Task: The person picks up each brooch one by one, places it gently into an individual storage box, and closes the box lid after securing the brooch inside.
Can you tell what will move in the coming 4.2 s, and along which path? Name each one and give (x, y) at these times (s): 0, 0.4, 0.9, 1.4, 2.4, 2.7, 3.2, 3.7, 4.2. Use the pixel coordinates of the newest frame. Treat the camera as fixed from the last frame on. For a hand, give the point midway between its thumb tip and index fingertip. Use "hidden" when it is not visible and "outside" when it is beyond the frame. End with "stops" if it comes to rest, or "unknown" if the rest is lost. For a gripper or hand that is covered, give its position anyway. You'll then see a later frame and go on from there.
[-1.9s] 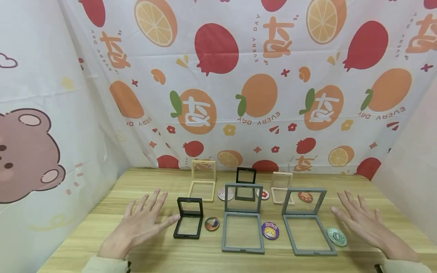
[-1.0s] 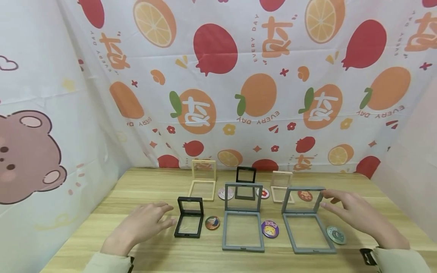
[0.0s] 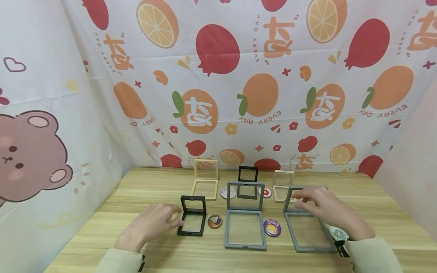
left hand: (172, 221) (173, 224) (170, 225) (170, 228) stops
right hand: (281, 203) (274, 206) (265, 206) (252, 208) (235, 205) (229, 206) (222, 212) (214, 216) (209, 219)

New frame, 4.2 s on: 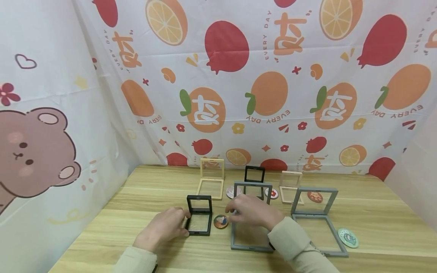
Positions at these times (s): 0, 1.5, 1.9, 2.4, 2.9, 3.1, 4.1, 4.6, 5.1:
right hand: (215, 218) (208, 225) (208, 226) (210, 226) (210, 225) (210, 228) (209, 225) (203, 227) (200, 228)

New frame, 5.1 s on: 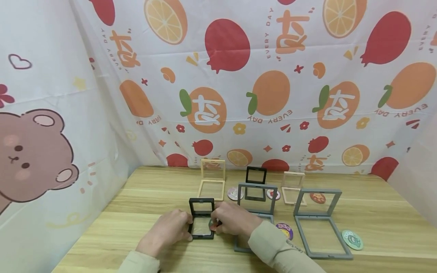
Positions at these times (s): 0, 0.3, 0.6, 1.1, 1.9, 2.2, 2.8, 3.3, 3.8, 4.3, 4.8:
small orange and dark multicolored round brooch: (214, 224) (213, 224) (210, 225) (207, 226) (204, 226) stops
left hand: (179, 235) (180, 234) (180, 234) (179, 234) (179, 234) (179, 234) (180, 235) (177, 214) (176, 207) (181, 198) (181, 201)
right hand: (202, 231) (201, 232) (199, 232) (197, 232) (191, 233) (190, 232) (189, 231) (205, 220) (207, 213) (200, 207) (197, 204)

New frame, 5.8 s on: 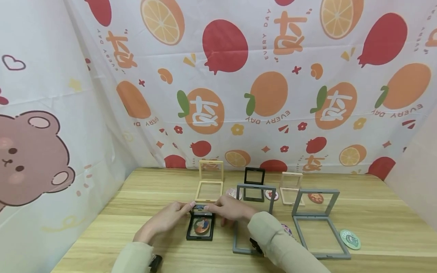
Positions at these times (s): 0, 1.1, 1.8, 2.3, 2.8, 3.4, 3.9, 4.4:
left hand: (183, 207) (183, 214) (185, 215) (184, 220) (184, 222) (183, 225) (183, 227) (183, 228)
right hand: (195, 212) (194, 218) (195, 216) (194, 221) (194, 223) (195, 226) stops

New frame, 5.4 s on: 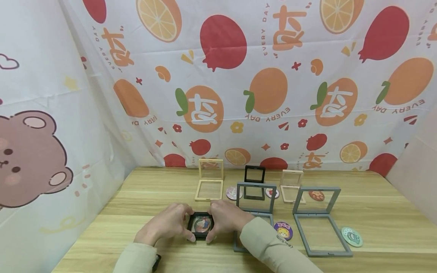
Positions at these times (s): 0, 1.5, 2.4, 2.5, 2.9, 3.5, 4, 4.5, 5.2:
small black hinged display box: (201, 225) (202, 225) (201, 226) (200, 226) (202, 226) (210, 227) stops
left hand: (182, 229) (183, 232) (184, 231) (183, 231) (183, 232) (188, 219) (199, 216) (208, 216) (215, 216)
right hand: (198, 235) (197, 236) (198, 235) (197, 235) (197, 234) (195, 227) (210, 220) (227, 215) (249, 214)

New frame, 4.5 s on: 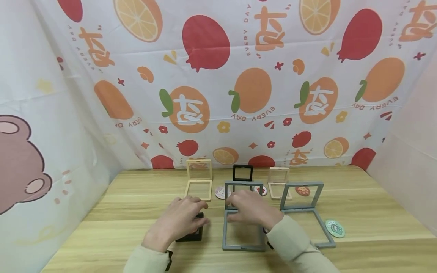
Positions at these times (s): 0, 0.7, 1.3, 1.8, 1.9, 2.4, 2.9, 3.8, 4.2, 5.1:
left hand: (196, 217) (203, 216) (204, 218) (206, 220) (207, 221) (210, 224) (210, 226) (211, 231) (213, 233) (213, 234)
right hand: (215, 215) (237, 213) (246, 217) (252, 219) (254, 219) (255, 221) (255, 224) (257, 229) stops

